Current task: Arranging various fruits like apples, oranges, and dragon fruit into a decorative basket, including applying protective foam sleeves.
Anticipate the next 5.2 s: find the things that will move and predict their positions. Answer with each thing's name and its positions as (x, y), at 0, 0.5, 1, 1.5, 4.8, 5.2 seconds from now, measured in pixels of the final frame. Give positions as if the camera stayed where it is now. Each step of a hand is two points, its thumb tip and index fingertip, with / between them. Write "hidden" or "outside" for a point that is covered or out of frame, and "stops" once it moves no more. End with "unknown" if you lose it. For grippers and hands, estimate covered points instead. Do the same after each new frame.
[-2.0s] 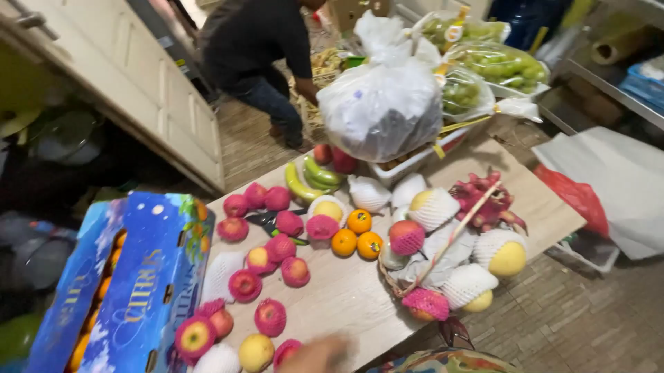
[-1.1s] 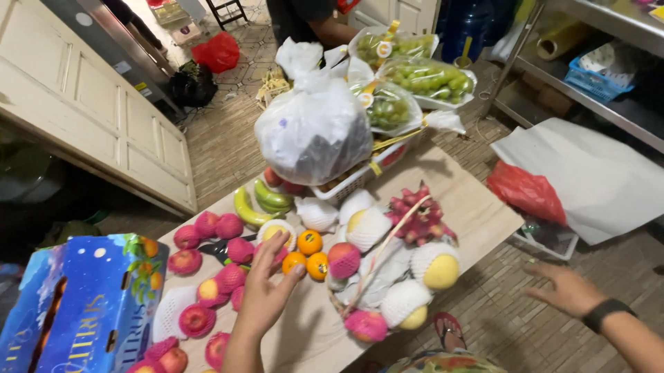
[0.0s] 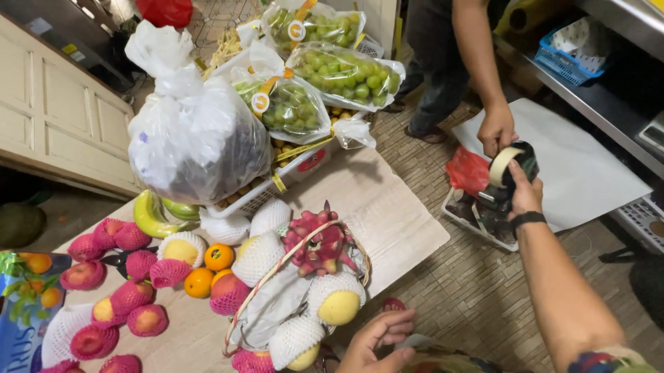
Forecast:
black tape dispenser: (510, 171) (405, 210) (382, 210) (385, 194) stops
left hand: (412, 349)/(412, 312) (433, 332)/(433, 310) (430, 302)/(425, 286) (414, 256)/(418, 249) (325, 367)/(318, 357) outside
right hand: (511, 159)/(516, 162) (408, 196)/(394, 202) (377, 191)/(379, 188) (413, 206)/(409, 205) (552, 281)/(544, 281) (514, 250)/(504, 241)

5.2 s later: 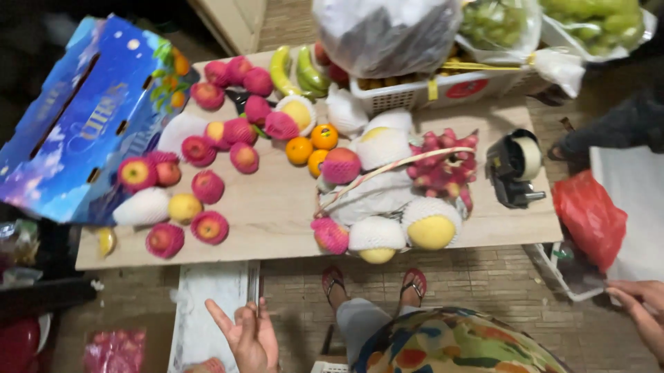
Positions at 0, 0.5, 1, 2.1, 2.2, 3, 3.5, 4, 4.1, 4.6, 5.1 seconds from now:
strip of clear tape: hidden hidden (386, 120) (403, 129) (402, 131) (392, 139) (395, 165) (399, 198) (400, 202) (384, 225) (387, 224)
left hand: (247, 309)/(207, 301) (220, 317)/(184, 305) (206, 141)/(187, 127) (260, 113)/(250, 106) (263, 115)/(251, 107) (256, 135)/(246, 130) (263, 173)/(249, 168) (284, 212)/(272, 207) (293, 218)/(281, 214) (308, 225)/(299, 221) (315, 231)/(303, 224)
right hand: (610, 294)/(603, 280) (607, 286)/(595, 275) (627, 78)/(659, 73) (559, 131)/(567, 135) (559, 132)/(564, 136) (539, 126)/(544, 125) (545, 156)/(553, 160) (532, 195)/(542, 204) (519, 203)/(526, 210) (471, 210)/(468, 212) (470, 209)/(473, 214)

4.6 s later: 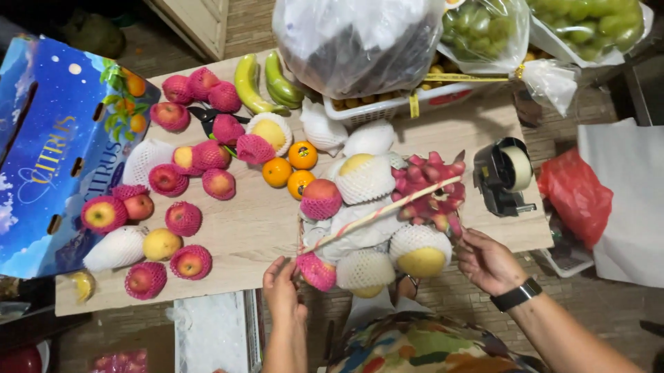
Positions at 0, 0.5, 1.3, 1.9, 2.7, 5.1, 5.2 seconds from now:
left hand: (294, 264)/(284, 258) (302, 273)/(288, 263) (299, 276)/(289, 261) (273, 271)/(278, 249) (531, 276)/(533, 274) (503, 340)/(507, 336) (384, 338)/(376, 334)
right hand: (463, 234)/(461, 237) (462, 231)/(465, 237) (452, 222)/(457, 224) (477, 208)/(481, 202) (544, 202)/(538, 199) unknown

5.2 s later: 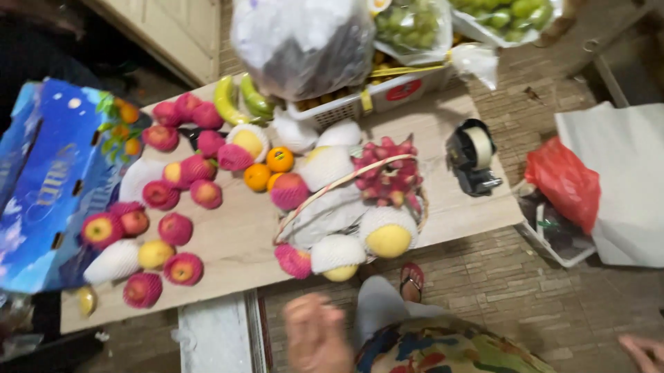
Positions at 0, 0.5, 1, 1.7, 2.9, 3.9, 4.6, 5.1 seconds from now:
left hand: (341, 313)/(333, 310) (242, 355)/outside (255, 293)/(227, 296) (282, 242)/(257, 234) (259, 271)/(251, 239) (240, 276)/(241, 246) (276, 252)/(251, 245) (276, 250)/(251, 243)
right hand: (623, 341)/(605, 322) (542, 265)/(545, 259) (526, 208)/(531, 199) (434, 153)/(425, 142) (434, 164)/(423, 137) (494, 218)/(479, 203) (456, 267)/(457, 220) (501, 208)/(519, 184)

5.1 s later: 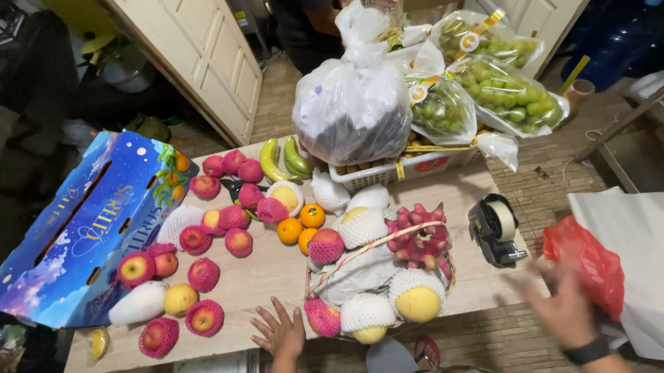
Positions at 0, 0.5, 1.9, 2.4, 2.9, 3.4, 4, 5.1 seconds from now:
empty pink foam sleeve: (272, 210) (272, 210) (272, 211) (286, 216) (174, 222) (157, 224) stops
orange with a sticker: (308, 240) (308, 240) (308, 240) (308, 240) (308, 240) (308, 240) (318, 246) (269, 277)
plain orange: (290, 230) (290, 230) (290, 230) (290, 230) (290, 230) (290, 230) (293, 231) (277, 251)
left hand: (296, 306)/(271, 296) (297, 308)/(272, 299) (264, 241)/(264, 217) (275, 223)/(283, 202) (176, 238)/(161, 207) (262, 259)/(269, 233) (304, 247)/(326, 234) (272, 294)/(265, 263)
right hand: (526, 280)/(542, 259) (544, 257)/(562, 238) unknown

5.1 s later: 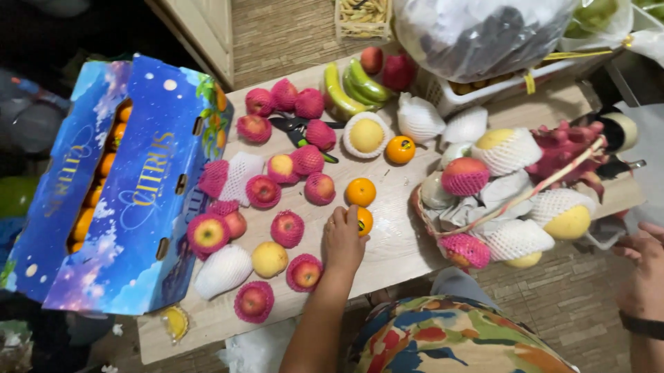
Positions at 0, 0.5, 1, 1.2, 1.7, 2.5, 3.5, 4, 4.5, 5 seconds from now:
orange with a sticker: (362, 221) (362, 225) (354, 227) (347, 223) (341, 223) (340, 220) (340, 223) (340, 225) (344, 223) (351, 222)
left hand: (366, 238)/(354, 206) (368, 239)/(355, 211) (347, 227)/(335, 223) (357, 230)/(337, 212) (353, 239)/(348, 216) (361, 234)/(351, 202) (389, 153)/(390, 145) (313, 165)/(304, 152) (355, 231)/(341, 207) (363, 232)/(340, 207)

